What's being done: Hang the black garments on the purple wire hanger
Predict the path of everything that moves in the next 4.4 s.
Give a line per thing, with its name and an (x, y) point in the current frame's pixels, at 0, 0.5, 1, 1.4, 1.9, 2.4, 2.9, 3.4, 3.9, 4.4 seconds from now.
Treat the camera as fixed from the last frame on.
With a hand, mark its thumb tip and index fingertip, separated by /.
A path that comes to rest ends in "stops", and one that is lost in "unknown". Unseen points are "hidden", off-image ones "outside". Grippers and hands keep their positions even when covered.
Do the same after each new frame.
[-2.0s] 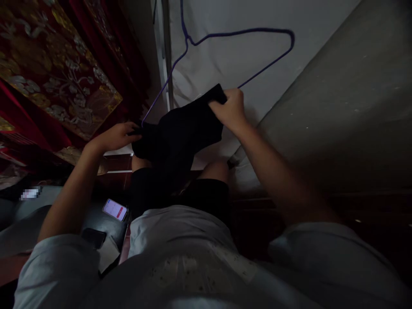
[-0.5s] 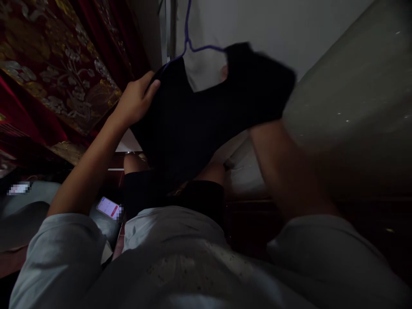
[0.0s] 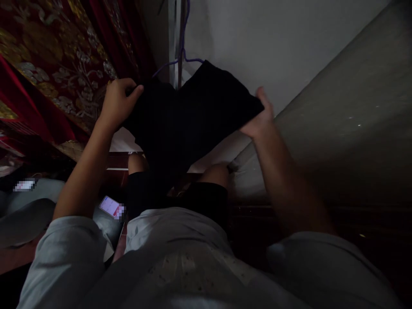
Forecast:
black garment: (187, 120) (199, 104) (148, 163) (159, 150) (177, 109) (190, 116) (189, 120) (192, 122) (200, 111) (182, 118)
purple wire hanger: (182, 60) (214, 4) (128, 144) (136, 97) (165, 26) (183, 50) (182, 55) (181, 56) (176, 59) (176, 59)
left hand: (143, 87)/(139, 96) (149, 62)/(156, 55) (135, 154)/(142, 153) (132, 102)/(133, 92) (124, 109)/(116, 87) (165, 150)/(181, 136) (175, 152)/(176, 137) (189, 152)/(190, 151) (202, 134)/(202, 132) (183, 155)/(158, 141)
right hand: (257, 74)/(230, 96) (278, 74)/(272, 100) (184, 139)/(181, 128) (212, 91)/(209, 105) (264, 21)/(254, 40) (286, 48)/(273, 68) (284, 64)/(261, 81) (288, 62)/(265, 81) (238, 144)/(243, 142) (182, 161)/(182, 153)

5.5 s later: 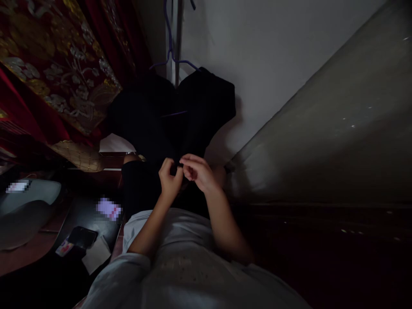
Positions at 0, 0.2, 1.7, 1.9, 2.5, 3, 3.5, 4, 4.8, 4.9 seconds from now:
black garment: (174, 120) (173, 120) (180, 126) (180, 128) (161, 122) (198, 118) (173, 163) (173, 165) (177, 133) (179, 132)
purple wire hanger: (172, 60) (172, 60) (172, 60) (172, 60) (172, 60) (172, 60) (172, 60) (172, 60) (183, 65) (184, 64)
left hand: (179, 165)/(176, 171) (181, 163)/(178, 170) (180, 119)/(178, 107) (183, 92)/(184, 84) (110, 70)/(110, 75) (146, 144)/(149, 149) (155, 144)/(154, 144) (174, 144)/(182, 140) (126, 135)/(133, 131) (126, 127)/(132, 125)
right hand: (182, 160)/(181, 162) (183, 159)/(182, 162) (188, 77)/(187, 97) (184, 80)/(187, 98) (180, 122)/(184, 129) (198, 142)/(200, 149) (185, 153)/(191, 157) (179, 156)/(178, 158) (207, 96)/(221, 101) (212, 95)/(226, 100)

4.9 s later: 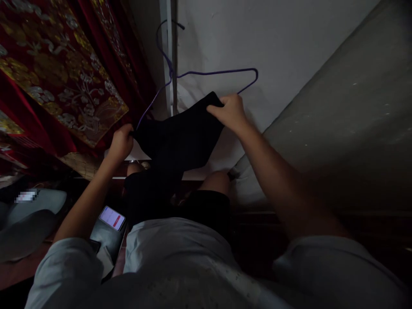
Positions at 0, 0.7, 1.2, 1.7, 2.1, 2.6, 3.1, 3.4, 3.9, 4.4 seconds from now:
black garment: (179, 142) (179, 137) (187, 134) (178, 127) (169, 136) (141, 200) (174, 127) (170, 134) (164, 135) (163, 134)
purple wire hanger: (180, 82) (170, 77) (168, 77) (165, 78) (108, 81) (142, 136) (203, 47) (170, 68) (177, 83) (177, 83)
left hand: (129, 138)/(135, 136) (139, 96)/(142, 99) (146, 85)/(147, 91) (136, 90)/(130, 107) (118, 67)/(127, 87) (171, 117)/(188, 133) (132, 140)/(148, 145) (154, 157)/(150, 150) (154, 177)/(155, 177) (172, 182)/(159, 170)
right hand: (209, 107)/(222, 112) (221, 94)/(224, 101) unknown

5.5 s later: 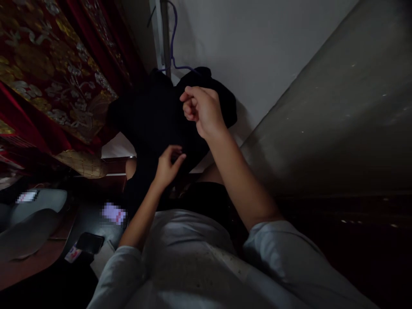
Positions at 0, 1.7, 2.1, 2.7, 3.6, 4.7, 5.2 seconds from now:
black garment: (164, 124) (187, 119) (190, 125) (174, 167) (164, 149) (179, 128) (190, 128)
purple wire hanger: (173, 65) (173, 65) (173, 65) (173, 65) (175, 77) (175, 67) (168, 67)
left hand: (184, 152)/(182, 150) (119, 111)/(121, 119) unknown
right hand: (185, 79)/(181, 99) (181, 148)/(183, 156) (183, 152)/(185, 161) (174, 162)/(181, 143) (184, 109)/(189, 117) (242, 86)/(237, 77) unknown

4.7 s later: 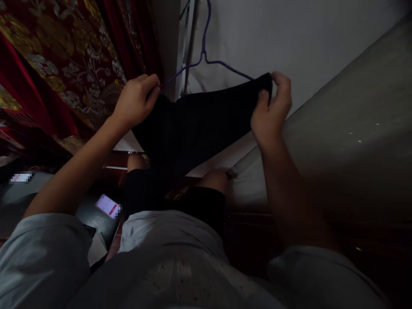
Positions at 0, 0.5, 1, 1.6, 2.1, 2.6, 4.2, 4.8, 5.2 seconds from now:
black garment: (190, 129) (201, 130) (193, 122) (222, 135) (141, 166) (184, 151) (194, 130) (157, 116) (182, 122)
purple wire hanger: (203, 64) (193, 63) (193, 61) (223, 49) (147, 122) (137, 95) (188, 61) (185, 62) (185, 62)
left hand: (166, 94)/(161, 93) (160, 87)/(153, 94) (160, 81)/(152, 82) (187, 80)/(196, 85) (141, 133)/(153, 130) (130, 102)/(139, 100) (159, 127)/(156, 142) (151, 144)/(158, 138) (183, 158)/(181, 139)

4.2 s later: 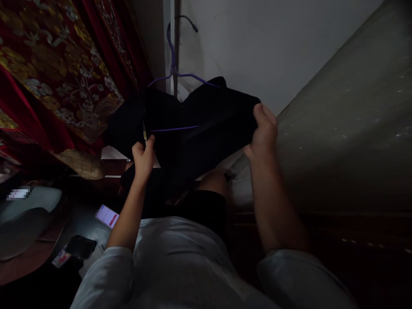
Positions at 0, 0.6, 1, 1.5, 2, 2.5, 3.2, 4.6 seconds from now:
black garment: (187, 137) (150, 127) (173, 131) (169, 133) (164, 132) (165, 133) (170, 135) (166, 136)
left hand: (153, 136)/(151, 151) (145, 153)/(152, 147) (176, 165)/(173, 147) (170, 181)/(169, 176) (181, 181)/(181, 182) (184, 182)/(184, 184) (188, 182)/(188, 184) (190, 179)/(193, 180)
right hand: (253, 107)/(248, 106) (168, 171)/(168, 177) (168, 188)/(171, 189) (173, 176)/(172, 179) (178, 172)/(182, 176) (182, 173)/(185, 178) (184, 172)/(188, 177) (190, 168)/(190, 174)

